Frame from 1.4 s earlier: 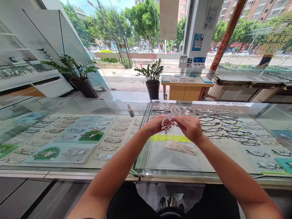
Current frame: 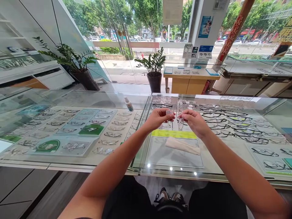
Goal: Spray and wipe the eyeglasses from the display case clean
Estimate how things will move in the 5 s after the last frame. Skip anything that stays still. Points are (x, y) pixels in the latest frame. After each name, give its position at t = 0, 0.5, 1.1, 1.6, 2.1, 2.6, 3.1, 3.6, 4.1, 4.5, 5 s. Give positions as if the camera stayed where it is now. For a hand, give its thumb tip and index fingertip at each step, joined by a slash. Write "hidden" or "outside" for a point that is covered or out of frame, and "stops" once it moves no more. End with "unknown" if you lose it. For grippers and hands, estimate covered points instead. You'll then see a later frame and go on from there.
clear-framed eyeglasses: (180, 115) (184, 114) (189, 109) (201, 102) (202, 102) (201, 104) (202, 111) (189, 119) (179, 126) (173, 131) (183, 121)
small spray bottle: (129, 105) (129, 105) (129, 105) (129, 105) (129, 105) (129, 104) (129, 103) (160, 113) (163, 113) (167, 115) (172, 122)
beige cleaning cloth: (182, 146) (182, 146) (182, 146) (182, 146) (186, 148) (164, 145) stops
left hand: (176, 115)/(174, 116) (162, 104)/(157, 95) (178, 118)/(178, 117) (168, 112)/(171, 109) (178, 150)/(178, 146) (138, 96)/(133, 91) (135, 104)/(131, 101) (157, 97)/(160, 117) (164, 102)/(168, 116) (171, 109)/(168, 119) (181, 122)/(174, 128)
right hand: (181, 116)/(182, 117) (186, 113)/(188, 113) (190, 109)/(190, 110) (200, 104)/(200, 103) (199, 104)/(201, 102) (200, 104)/(201, 104) (196, 107)/(198, 107) (185, 113)/(188, 114) (182, 116)/(184, 117) (178, 120)/(180, 121) (185, 113)/(187, 115)

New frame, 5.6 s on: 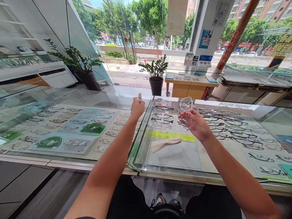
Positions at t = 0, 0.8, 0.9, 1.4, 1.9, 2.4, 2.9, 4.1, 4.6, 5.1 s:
clear-framed eyeglasses: (185, 112) (189, 110) (192, 109) (195, 106) (194, 106) (193, 108) (191, 108) (181, 118) stops
small spray bottle: (140, 100) (138, 104) stops
beige cleaning cloth: (166, 144) (166, 144) (166, 144) (174, 140) (174, 139) (168, 124) (168, 124) (174, 116) stops
left hand: (143, 102)/(142, 100) (146, 98)/(139, 91) (164, 107)/(164, 108) (171, 147)/(172, 137) (176, 135)/(176, 137) (173, 109)/(173, 116) (171, 109)/(172, 112) (168, 102)/(179, 110) (169, 104)/(174, 106) (178, 114)/(169, 110)
right hand: (187, 113)/(189, 115) (192, 110)/(193, 113) (194, 109)/(195, 111) (196, 108)/(198, 110) (195, 108)/(197, 110) (194, 108)/(197, 111) (192, 110)/(195, 112) (182, 117)/(184, 119) (182, 117)/(184, 119) (180, 119)/(182, 120)

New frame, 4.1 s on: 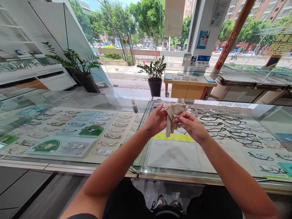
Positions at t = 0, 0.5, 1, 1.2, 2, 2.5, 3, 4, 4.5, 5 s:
clear-framed eyeglasses: (179, 118) (180, 118) (178, 119) (177, 121) (178, 120) (178, 121) stops
beige cleaning cloth: (172, 116) (172, 115) (171, 118) (171, 119) (172, 119) (172, 120) (171, 120) (169, 123) (171, 119) (170, 119)
left hand: (166, 103)/(177, 110) (167, 105)/(172, 107) (176, 114)/(167, 111) (178, 115)/(175, 113) (175, 112)/(174, 113) (177, 115)/(177, 114) (177, 115)/(177, 117) (178, 115)/(171, 121) (176, 118)/(175, 111) (180, 118)/(175, 117)
right hand: (180, 118)/(182, 119) (180, 118)/(182, 119) (178, 120)/(180, 121) (177, 121)/(177, 121) (179, 120)/(178, 121) (177, 122)/(175, 120) (176, 123)/(176, 124) (176, 127)/(177, 130) (178, 122)/(179, 127) (175, 124)/(175, 128)

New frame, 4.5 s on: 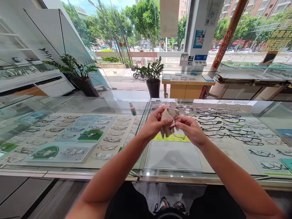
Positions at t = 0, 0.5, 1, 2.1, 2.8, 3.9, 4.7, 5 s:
left hand: (174, 120)/(173, 112) (177, 119)/(173, 118) (175, 121)/(174, 116) (169, 112)/(170, 120) (171, 113)/(171, 119) (169, 110)/(169, 120) (173, 118)/(175, 117) (172, 113)/(166, 121)
right hand: (176, 123)/(177, 128) (173, 126)/(173, 130) (177, 122)/(176, 127) (176, 125)/(176, 129) (177, 122)/(176, 127) (173, 124)/(171, 128) (177, 122)/(175, 127) (171, 127)/(170, 131)

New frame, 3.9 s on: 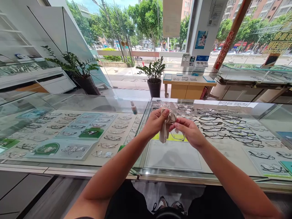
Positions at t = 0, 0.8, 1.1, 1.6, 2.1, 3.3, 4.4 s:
clear-framed eyeglasses: (175, 125) (178, 122) (175, 126) (185, 111) (182, 111) (182, 112) (179, 112)
beige cleaning cloth: (166, 124) (169, 120) (166, 123) (171, 125) (176, 129) (173, 125) (177, 127)
left hand: (170, 109)/(169, 119) (174, 117)/(176, 116) (173, 113)/(167, 120) (172, 110)/(174, 119) (178, 118)/(177, 129) (183, 124)/(181, 119) (178, 120)/(179, 119)
right hand: (174, 123)/(172, 127) (178, 121)/(176, 126) (172, 126)/(170, 130) (187, 112)/(185, 115) (184, 113)/(182, 117) (183, 115)/(179, 116) (179, 122)/(176, 115)

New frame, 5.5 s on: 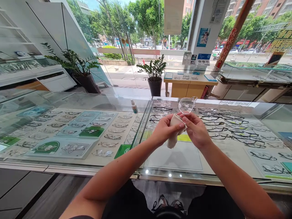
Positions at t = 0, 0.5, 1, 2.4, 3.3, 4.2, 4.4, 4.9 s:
left hand: (185, 125)/(184, 118) (183, 121)/(183, 122) (181, 120)/(184, 123) (186, 128)/(185, 122) (186, 125)/(184, 117) (184, 123)/(186, 121) (186, 125)/(184, 118) (179, 115)/(182, 121)
right hand: (184, 119)/(184, 116) (184, 120)/(183, 120) (185, 119)/(184, 117) (186, 117)/(184, 116) stops

